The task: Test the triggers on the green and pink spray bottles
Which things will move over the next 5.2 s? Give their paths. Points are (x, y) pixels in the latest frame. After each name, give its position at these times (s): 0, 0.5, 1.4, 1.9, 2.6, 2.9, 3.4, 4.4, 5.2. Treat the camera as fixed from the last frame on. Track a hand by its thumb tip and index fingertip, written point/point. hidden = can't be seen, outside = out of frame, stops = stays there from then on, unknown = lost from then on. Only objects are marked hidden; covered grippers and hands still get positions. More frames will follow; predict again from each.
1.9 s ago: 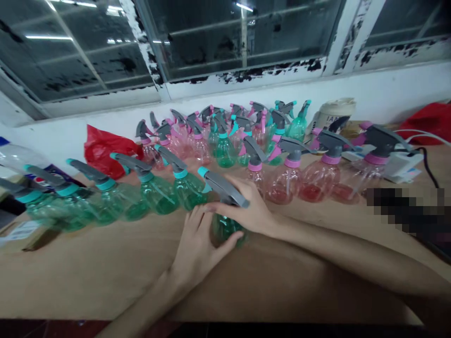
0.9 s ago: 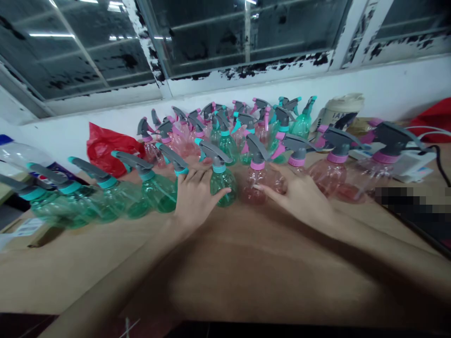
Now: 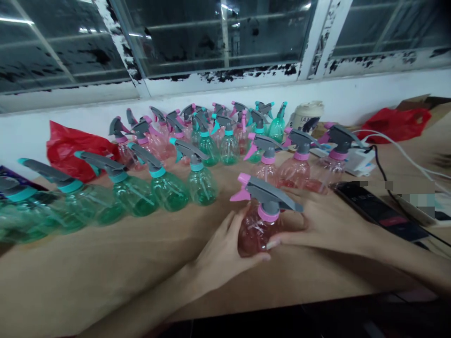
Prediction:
pink spray bottle: (262, 225) (275, 220) (259, 190) (256, 187) (256, 186) (258, 186) (257, 183) stops
left hand: (266, 257)/(251, 205) (273, 263)/(263, 207) (247, 238)/(243, 209) stops
right hand: (270, 241)/(263, 205) (264, 198)/(258, 196) (253, 180)/(257, 190) (251, 180)/(255, 185) (251, 182)/(251, 183) (252, 181)/(254, 187) (251, 186)/(245, 174) (252, 181)/(254, 188) (250, 188)/(243, 169)

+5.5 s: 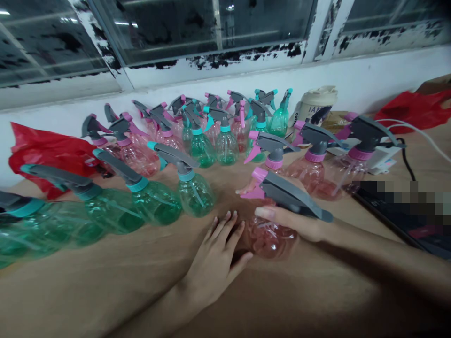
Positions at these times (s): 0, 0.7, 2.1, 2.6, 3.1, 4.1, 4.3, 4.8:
pink spray bottle: (274, 230) (277, 234) (278, 236) (274, 233) (270, 228) (230, 186) stops
left hand: (249, 254)/(245, 225) (250, 254)/(244, 224) (249, 254)/(245, 225) (248, 253)/(245, 225) (244, 263)/(239, 232) (234, 278)/(230, 244) (232, 276)/(230, 243) (258, 263)/(261, 238)
right hand: (254, 214)/(247, 196) (257, 218)/(257, 211) (257, 213)/(261, 216) (258, 248)/(248, 204) (270, 247)/(277, 213) (222, 194)/(239, 169) (248, 194)/(252, 182) (273, 177)/(286, 160)

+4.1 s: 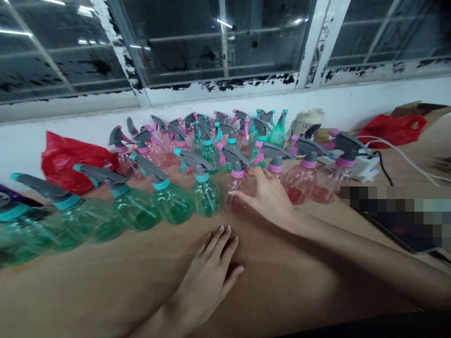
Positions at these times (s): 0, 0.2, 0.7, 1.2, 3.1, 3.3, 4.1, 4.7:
pink spray bottle: (273, 178) (273, 178) (273, 178) (287, 195) (293, 197) (291, 198) (296, 198) (295, 196)
left hand: (243, 268)/(239, 239) (241, 266)/(238, 239) (264, 251)/(266, 231) (269, 235)/(258, 210) (272, 256)/(269, 227) (272, 257)/(269, 227) (270, 254)/(269, 226) (270, 252)/(269, 226)
right hand: (233, 192)/(247, 173) (256, 191)/(258, 182) (276, 179)/(286, 166) (279, 202)/(289, 184) (286, 179)/(274, 187) (283, 179)/(273, 185) (283, 180)/(277, 187) (282, 181)/(275, 183)

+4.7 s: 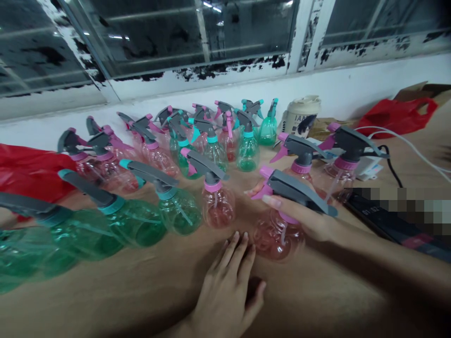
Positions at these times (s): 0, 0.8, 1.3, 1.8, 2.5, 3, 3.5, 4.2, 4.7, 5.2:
right hand: (266, 200)/(258, 202) (267, 202)/(256, 199) (266, 201)/(264, 207) (267, 201)/(259, 198) (266, 201)/(255, 198) (268, 199)/(268, 208) (265, 197)/(253, 192) (265, 199)/(259, 200) (264, 198)/(262, 199) (266, 221)/(273, 222)

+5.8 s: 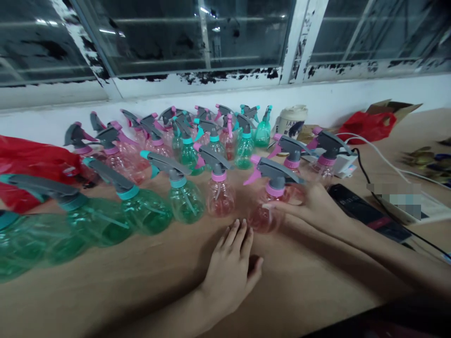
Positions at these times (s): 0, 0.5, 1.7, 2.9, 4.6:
pink spray bottle: (270, 204) (252, 185) stops
pink spray bottle: (291, 177) (291, 177) (291, 180) (316, 249) hidden
left hand: (260, 259)/(252, 231) (259, 258)/(251, 231) (256, 253)/(255, 228) (286, 293)/(271, 231) (270, 273)/(263, 235)
right hand: (269, 205)/(268, 190) (249, 181)/(256, 172) (288, 182)/(295, 167) (300, 227)/(295, 221) unknown

